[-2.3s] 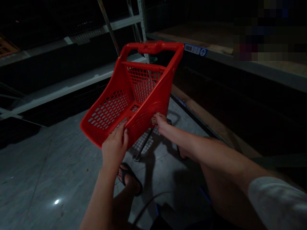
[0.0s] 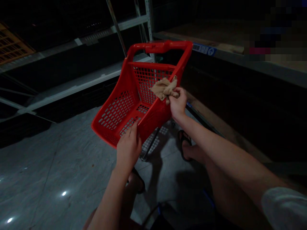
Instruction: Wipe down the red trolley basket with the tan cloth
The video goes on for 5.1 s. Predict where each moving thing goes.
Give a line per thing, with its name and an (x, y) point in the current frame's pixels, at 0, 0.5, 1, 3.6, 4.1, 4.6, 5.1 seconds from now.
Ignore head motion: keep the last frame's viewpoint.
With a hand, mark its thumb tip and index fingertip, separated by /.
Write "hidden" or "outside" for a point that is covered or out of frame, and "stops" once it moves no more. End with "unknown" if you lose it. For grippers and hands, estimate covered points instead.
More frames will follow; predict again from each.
red plastic shopping trolley: (141, 101) (141, 99) (142, 100) (142, 99) (142, 95) (145, 92) (145, 92)
tan cloth: (165, 89) (143, 130) (159, 110) (165, 111) (149, 130) (151, 113) (156, 107)
left hand: (136, 136)/(137, 121) (133, 131)/(131, 123) (136, 132)/(134, 124) (126, 141)/(127, 135) (137, 137)/(137, 128) (134, 134)/(138, 132) (138, 134)/(141, 132)
right hand: (168, 99)/(169, 94) (147, 133)/(146, 127) (156, 116)/(157, 107) (165, 108)/(167, 107) (151, 129)/(150, 125) (150, 133)/(147, 135) (156, 120)/(155, 120)

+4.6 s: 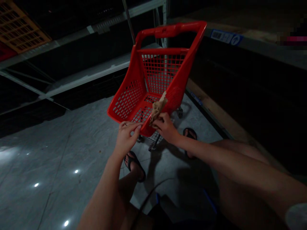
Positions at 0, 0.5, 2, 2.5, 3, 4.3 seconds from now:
red plastic shopping trolley: (153, 84) (154, 84) (154, 83) (153, 83) (153, 81) (143, 85)
tan cloth: (158, 107) (163, 101) (169, 93) (161, 122) (158, 116) (172, 114)
left hand: (139, 126)/(143, 125) (143, 126)/(146, 125) (149, 126)/(150, 124) (150, 128)/(150, 125) (142, 132)/(142, 127) (157, 121)/(155, 119)
right hand: (155, 127)/(152, 128) (163, 114)/(161, 114) (171, 103)/(170, 102) (159, 130)/(161, 130) (158, 126)/(156, 123) (170, 124)/(172, 120)

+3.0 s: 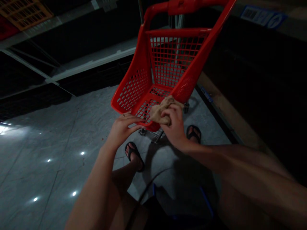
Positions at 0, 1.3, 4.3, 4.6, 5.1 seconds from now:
red plastic shopping trolley: (162, 69) (149, 74) (117, 85) (114, 86) (109, 93)
tan cloth: (163, 111) (179, 110) (162, 125) (167, 114) (173, 110)
left hand: (144, 126)/(145, 121) (161, 117)/(159, 113) (154, 120)/(156, 112) (146, 118)/(146, 114) (161, 111)/(162, 108)
right hand: (162, 122)/(160, 118) (176, 121)/(178, 117) (164, 121)/(165, 115) (167, 112)/(170, 105) (173, 113)/(176, 106)

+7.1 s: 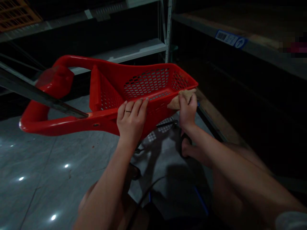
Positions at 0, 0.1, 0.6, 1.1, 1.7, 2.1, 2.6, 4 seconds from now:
red plastic shopping trolley: (122, 101) (123, 101) (121, 99) (120, 100) (120, 101) (117, 103) (116, 103) (116, 99)
tan cloth: (180, 96) (182, 94) (165, 116) (167, 113) (171, 87) (171, 87) (116, 100) (187, 86)
left hand: (143, 111)/(150, 100) (144, 110)/(151, 99) (142, 107)/(147, 99) (141, 107)/(146, 99) (141, 107)/(146, 99) (102, 118)/(105, 105) (107, 112)/(106, 108) (118, 110)/(122, 102)

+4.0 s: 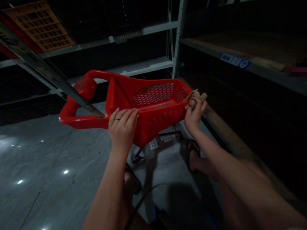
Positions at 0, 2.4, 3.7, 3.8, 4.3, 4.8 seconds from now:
red plastic shopping trolley: (137, 107) (136, 109) (139, 112) (139, 112) (135, 123) (132, 130)
tan cloth: (197, 98) hidden hidden (128, 104) (130, 128) (96, 80)
left hand: (137, 117)/(141, 110) (147, 114)/(150, 109) (121, 122)/(116, 120) (122, 124)/(119, 123) (143, 139)/(139, 136) (148, 145)/(140, 136)

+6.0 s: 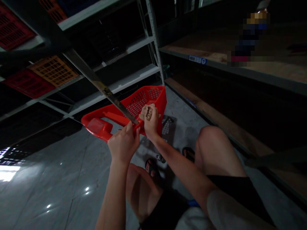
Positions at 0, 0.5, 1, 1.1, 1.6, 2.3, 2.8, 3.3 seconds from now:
red plastic shopping trolley: (134, 116) (136, 113) (126, 118) (124, 120) (125, 131) (125, 137) (139, 135) (144, 131)
tan cloth: (146, 112) (139, 113) (130, 115) (134, 112) (136, 107) (149, 121) (189, 112) (178, 113)
left hand: (136, 129)/(130, 127) (135, 127)/(129, 124) (142, 123)/(142, 123) (146, 122)/(146, 120) (149, 126)/(151, 122) (148, 150)/(142, 138) (174, 135)/(163, 129) (120, 132)/(120, 126)

